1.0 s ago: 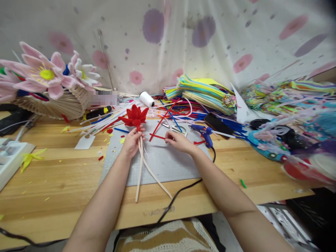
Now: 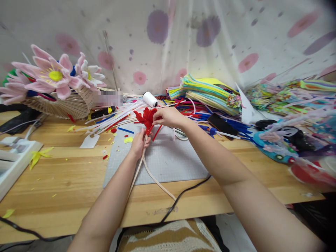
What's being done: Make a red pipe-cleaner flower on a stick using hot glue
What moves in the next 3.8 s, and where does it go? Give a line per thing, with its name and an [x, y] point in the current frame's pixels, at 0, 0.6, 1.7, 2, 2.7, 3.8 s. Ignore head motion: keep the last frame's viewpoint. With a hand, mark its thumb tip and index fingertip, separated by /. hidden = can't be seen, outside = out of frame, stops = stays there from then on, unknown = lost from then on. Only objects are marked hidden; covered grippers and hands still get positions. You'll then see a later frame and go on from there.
red pipe-cleaner flower with pale stems: [147, 121] [146, 120] [145, 121] [146, 121] [145, 121] [138, 117]
left hand: [145, 126]/[152, 131] [148, 128]/[153, 130] [148, 131]/[151, 133] [148, 131]/[153, 132] [150, 131]/[152, 132] [139, 127]/[141, 129]

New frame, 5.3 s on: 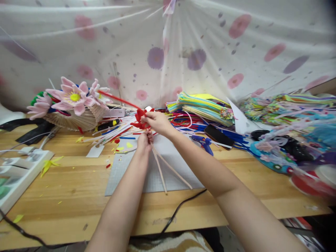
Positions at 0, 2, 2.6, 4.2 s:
red pipe-cleaner flower with pale stems: [141, 120] [149, 114] [152, 121] [148, 117]
red pipe cleaner: [122, 102] [121, 125] [154, 98] [123, 122]
left hand: [150, 130]/[150, 131] [154, 129]/[153, 133] [156, 133]/[154, 131] [156, 132]/[156, 136]
right hand: [142, 117]/[142, 121] [140, 125]/[138, 127] [161, 122]/[161, 124] [144, 126]/[143, 127]

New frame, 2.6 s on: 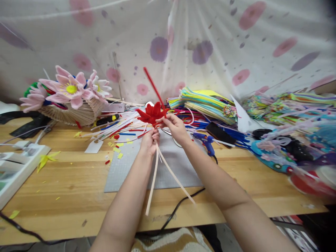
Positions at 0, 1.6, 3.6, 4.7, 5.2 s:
red pipe cleaner: [156, 92] [123, 117] [130, 124] [169, 134] [159, 127]
left hand: [157, 129]/[155, 127] [157, 128]/[157, 133] [156, 130]/[158, 135] [153, 133]/[150, 138] [154, 129]/[156, 134]
right hand: [163, 118]/[163, 120] [145, 122]/[144, 123] [146, 121]/[146, 124] [150, 138]/[147, 143] [165, 125]/[167, 122]

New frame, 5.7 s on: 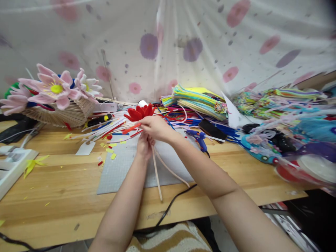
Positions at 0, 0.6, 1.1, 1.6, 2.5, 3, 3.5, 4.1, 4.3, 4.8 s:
red pipe cleaner: [130, 130] [164, 131] [139, 132] [125, 141] [149, 131] [133, 137] [127, 139] [139, 133] [134, 135] [159, 140]
left hand: [147, 127]/[149, 131] [150, 133]/[148, 137] [147, 129]/[148, 134] [149, 137]/[159, 135] [153, 135]/[150, 141] [144, 128]/[145, 132] [146, 130]/[144, 134] [147, 128]/[147, 133] unknown
right hand: [140, 126]/[136, 129] [156, 131]/[155, 134] [152, 131]/[154, 137] [138, 134]/[135, 136] [149, 139]/[150, 141] [149, 130]/[147, 129] [141, 135]/[134, 136] [152, 137]/[152, 139] [147, 124]/[151, 129] [147, 131]/[151, 132]

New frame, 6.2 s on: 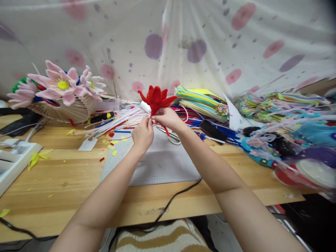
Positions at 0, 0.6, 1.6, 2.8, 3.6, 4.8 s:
red pipe-cleaner flower with pale stems: [156, 102] [148, 111] [156, 115] [150, 114] [159, 115] [147, 114]
red pipe cleaner: [165, 128] [158, 131] [144, 130] [152, 128] [147, 132] [153, 132]
left hand: [151, 121]/[152, 124] [148, 126]/[149, 129] [157, 133]/[154, 135] [153, 132]/[153, 133] [159, 134]/[157, 138] [147, 129]/[147, 134]
right hand: [153, 119]/[154, 120] [152, 127]/[155, 127] [151, 132]/[151, 128] [154, 133]/[156, 134] [150, 134]/[150, 130] [157, 133]/[159, 135]

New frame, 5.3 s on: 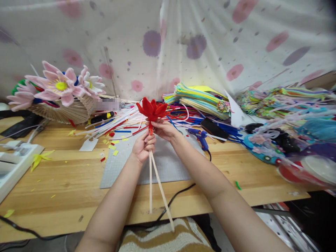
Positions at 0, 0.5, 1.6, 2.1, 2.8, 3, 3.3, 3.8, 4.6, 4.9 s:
red pipe-cleaner flower with pale stems: [152, 113] [152, 113] [154, 115] [148, 116] [131, 124] [131, 125] [133, 127] stops
red pipe cleaner: [151, 130] [154, 136] [147, 132] [145, 129] [148, 129] [147, 132] [149, 135] [147, 135] [149, 133] [151, 131]
left hand: [149, 130]/[150, 132] [153, 128]/[152, 132] [151, 131]/[151, 135] [156, 130]/[153, 130] [144, 128]/[142, 127] [146, 131]/[143, 131] [149, 132]/[145, 131] [148, 129]/[143, 129] stops
right hand: [150, 124]/[148, 120] [146, 122]/[150, 119] [148, 125]/[151, 122] [148, 126]/[149, 120] [151, 131]/[152, 131] [150, 130]/[152, 130] [151, 131]/[155, 131] [152, 130]/[153, 130] [152, 140]/[149, 140] [156, 128]/[157, 129]

